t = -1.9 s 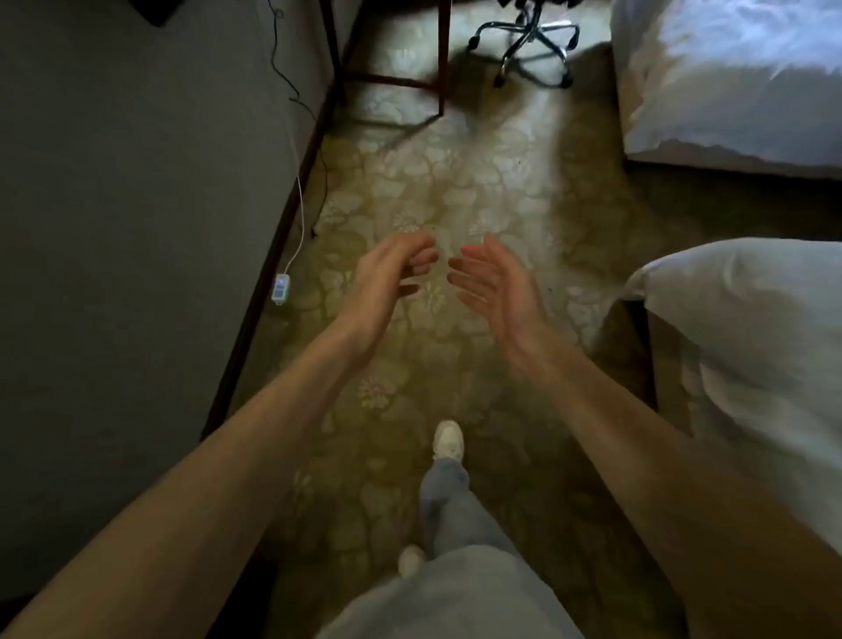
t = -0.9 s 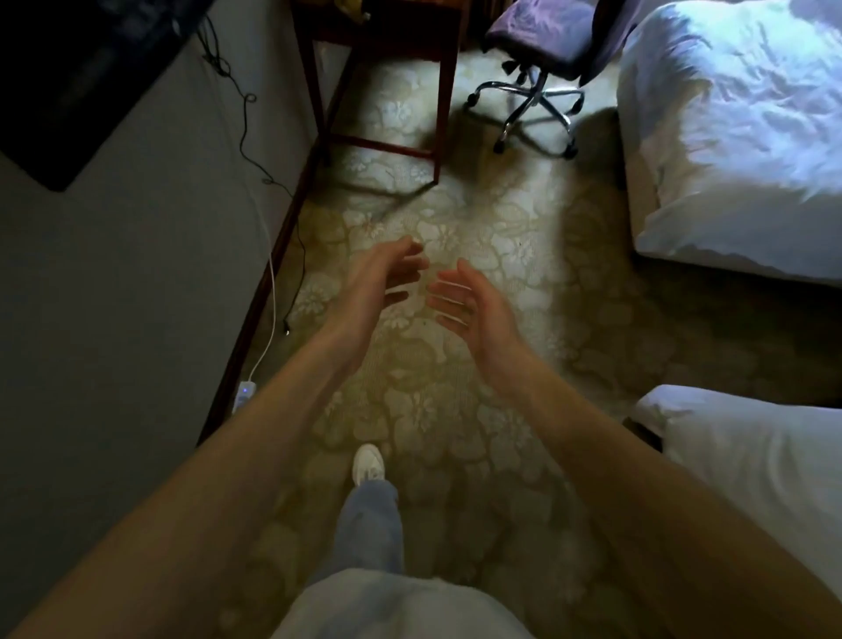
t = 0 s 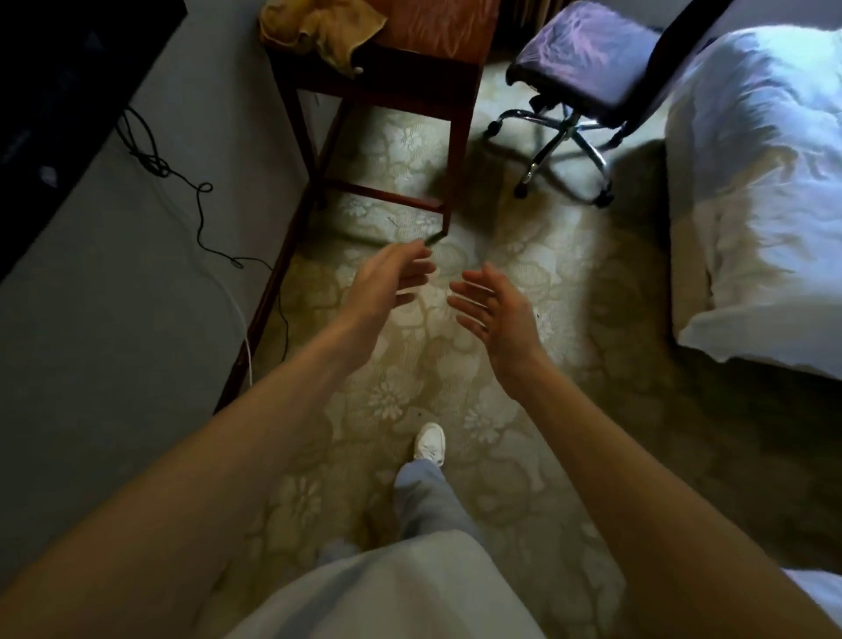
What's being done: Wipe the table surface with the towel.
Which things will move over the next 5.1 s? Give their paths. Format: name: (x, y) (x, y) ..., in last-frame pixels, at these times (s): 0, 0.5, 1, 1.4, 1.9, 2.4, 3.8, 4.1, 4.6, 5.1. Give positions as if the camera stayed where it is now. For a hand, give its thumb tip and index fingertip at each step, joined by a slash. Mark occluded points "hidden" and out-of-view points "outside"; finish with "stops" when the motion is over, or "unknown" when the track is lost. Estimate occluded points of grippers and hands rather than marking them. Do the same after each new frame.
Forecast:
orange-yellow towel: (324, 26) (324, 26) (324, 26) (324, 26) (324, 26) (324, 26) (325, 34) (312, 14) outside (326, 11)
left hand: (420, 243)/(435, 256) (420, 90)/(429, 114) outside outside outside outside (301, 3)/(287, 6) outside outside outside
right hand: (483, 267)/(459, 278) (481, 127)/(458, 151) outside/(449, 23) outside outside outside (342, 11)/(352, 14) outside outside outside/(339, 10)

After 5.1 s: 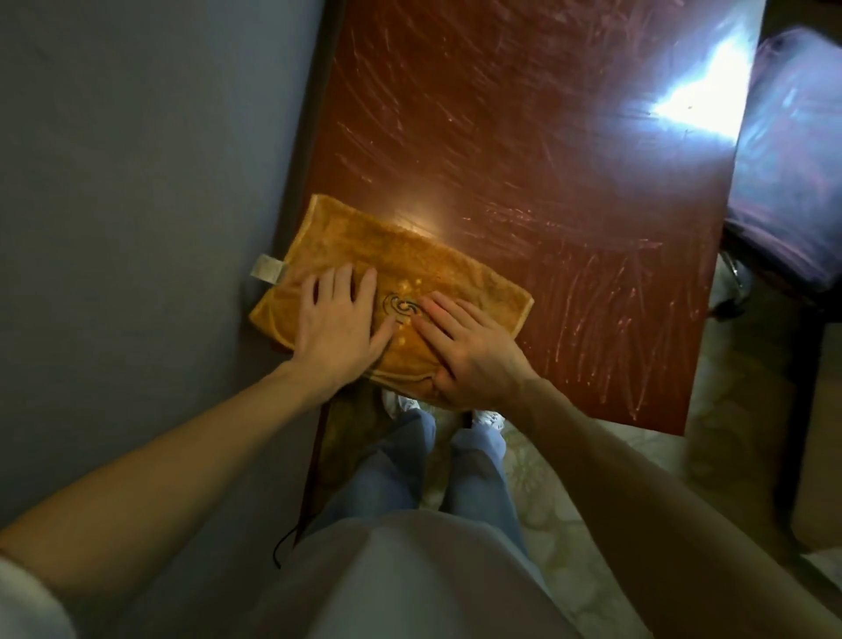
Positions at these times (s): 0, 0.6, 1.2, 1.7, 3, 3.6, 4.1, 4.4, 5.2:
orange-yellow towel: (392, 298) (398, 304) (482, 345) (582, 371) (575, 351) (417, 306) (375, 290) (377, 288) (385, 286)
left hand: (387, 314)/(363, 272) (382, 285)/(375, 236) (462, 328)/(452, 279) (553, 358)/(539, 313) (538, 377)/(556, 326) (387, 345)/(384, 288) (337, 328)/(294, 294) (357, 300)/(298, 296) (366, 237)/(304, 212)
right hand: (426, 362)/(421, 315) (403, 327)/(423, 279) (488, 368)/(504, 317) (588, 394)/(601, 346) (586, 315)/(638, 280) (415, 267)/(452, 217) (363, 260)/(390, 203) (371, 270)/(357, 221) (408, 291)/(400, 245)

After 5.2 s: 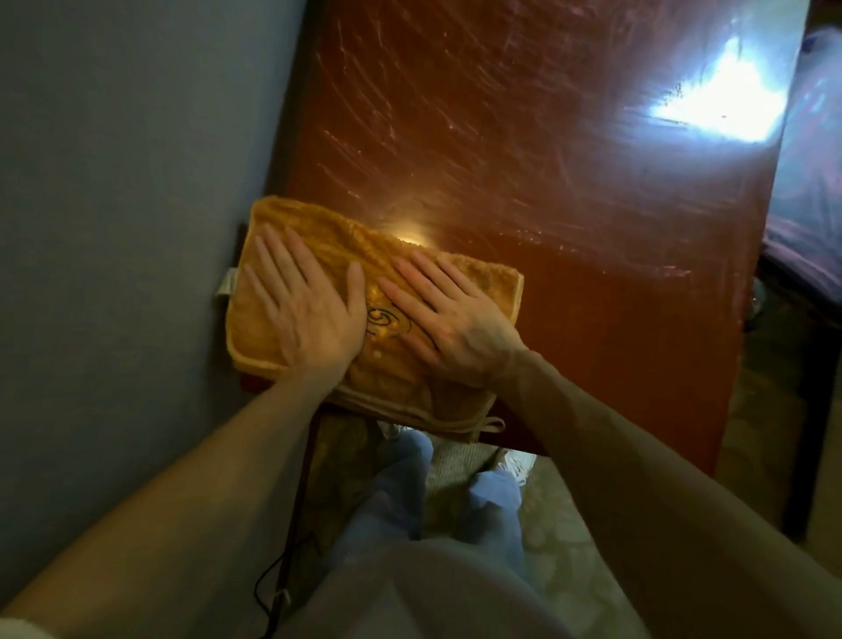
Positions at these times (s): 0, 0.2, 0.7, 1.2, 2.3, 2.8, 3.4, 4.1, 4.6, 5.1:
orange-yellow towel: (374, 319) (375, 288) (451, 292) (593, 326) (678, 314) (653, 309) (648, 311) (521, 277) (362, 255) (351, 242)
left hand: (351, 262)/(280, 233) (375, 233)/(322, 173) (477, 249)/(436, 176) (629, 281)/(595, 210) (703, 259)/(721, 196) (636, 299)/(624, 244) (617, 332)/(648, 277) (483, 314)/(479, 255) (338, 305)/(313, 248) (330, 272)/(262, 286)
right hand: (400, 325)/(391, 271) (394, 314)/(404, 259) (477, 333)/(497, 278) (618, 365)/(644, 313) (689, 341)/(749, 308) (658, 330)/(703, 264) (679, 283)/(741, 250) (516, 244)/(553, 177) (346, 223)/(356, 148) (338, 220)/(317, 162)

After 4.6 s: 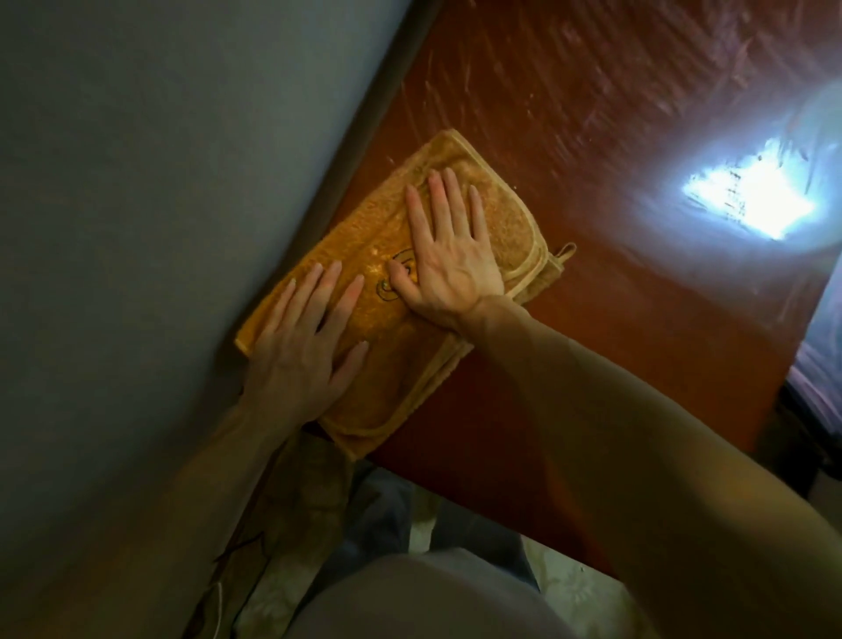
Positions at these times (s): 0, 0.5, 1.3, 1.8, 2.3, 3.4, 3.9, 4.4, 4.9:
orange-yellow towel: (397, 292) (391, 278) (448, 255) (501, 240) (626, 311) (716, 347) (696, 312) (686, 311) (657, 269)
left hand: (361, 336)/(352, 275) (364, 305)/(290, 299) (442, 208)/(372, 166) (529, 211)/(496, 125) (671, 292)/(664, 202) (720, 310)/(778, 272) (650, 293)/(653, 232) (638, 305)/(701, 280) (613, 267)/(654, 223)
right hand: (390, 258)/(418, 186) (383, 253)/(376, 191) (477, 274)/(491, 213) (528, 284)/(569, 240) (638, 358)/(697, 331) (714, 387)/(781, 410) (727, 323)/(788, 289) (754, 284)/(818, 295) (710, 216)/(782, 209)

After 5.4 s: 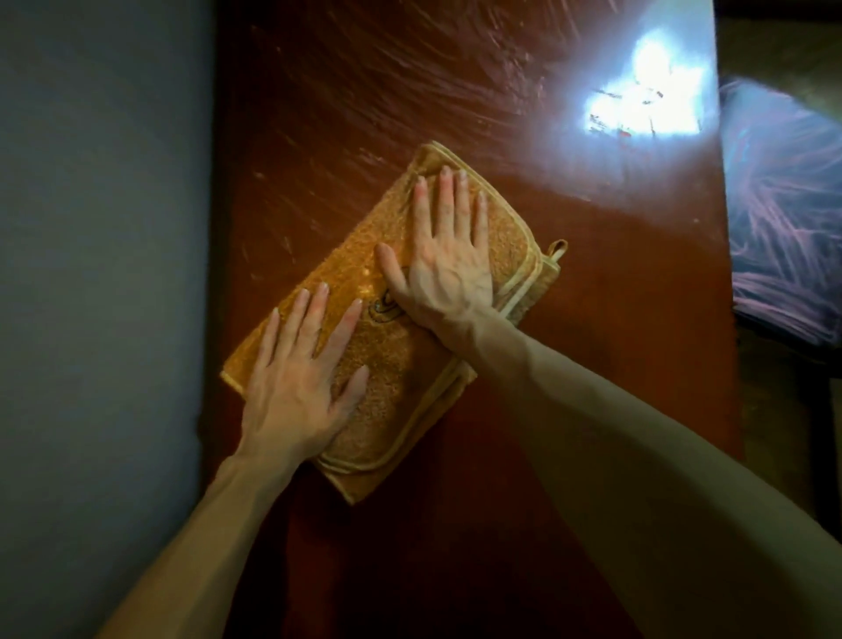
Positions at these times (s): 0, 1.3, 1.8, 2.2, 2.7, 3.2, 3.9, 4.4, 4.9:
orange-yellow towel: (392, 321) (348, 287) (355, 256) (397, 251) (580, 282) (677, 301) (626, 290) (619, 286) (611, 233)
left hand: (362, 363)/(348, 299) (311, 269)/(240, 219) (335, 211)/(253, 176) (405, 202)/(341, 136) (607, 237)/(574, 157) (739, 276)/(732, 193) (622, 261)/(586, 198) (576, 282)/(596, 225) (589, 257)/(566, 196)
right hand: (385, 240)/(428, 179) (382, 250)/(417, 194) (388, 279)/(374, 216) (430, 284)/(444, 223) (598, 323)/(637, 273) (692, 355)/(751, 321) (659, 318)/(672, 256) (653, 288)/(715, 269) (655, 203)/(675, 142)

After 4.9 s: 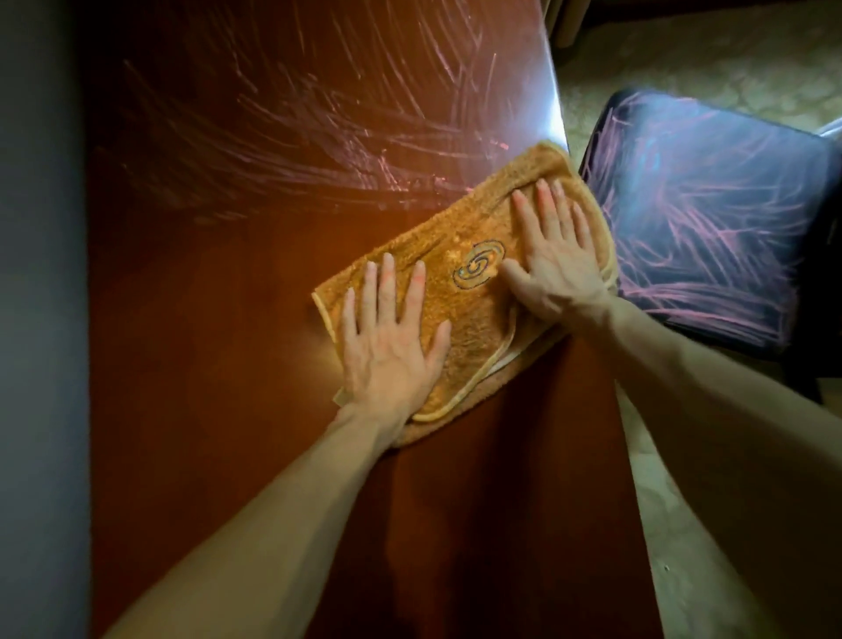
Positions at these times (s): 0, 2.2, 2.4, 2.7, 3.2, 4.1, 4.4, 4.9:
orange-yellow towel: (467, 292) hidden (185, 240) (180, 223) (206, 206) (487, 221) (523, 224) (506, 214)

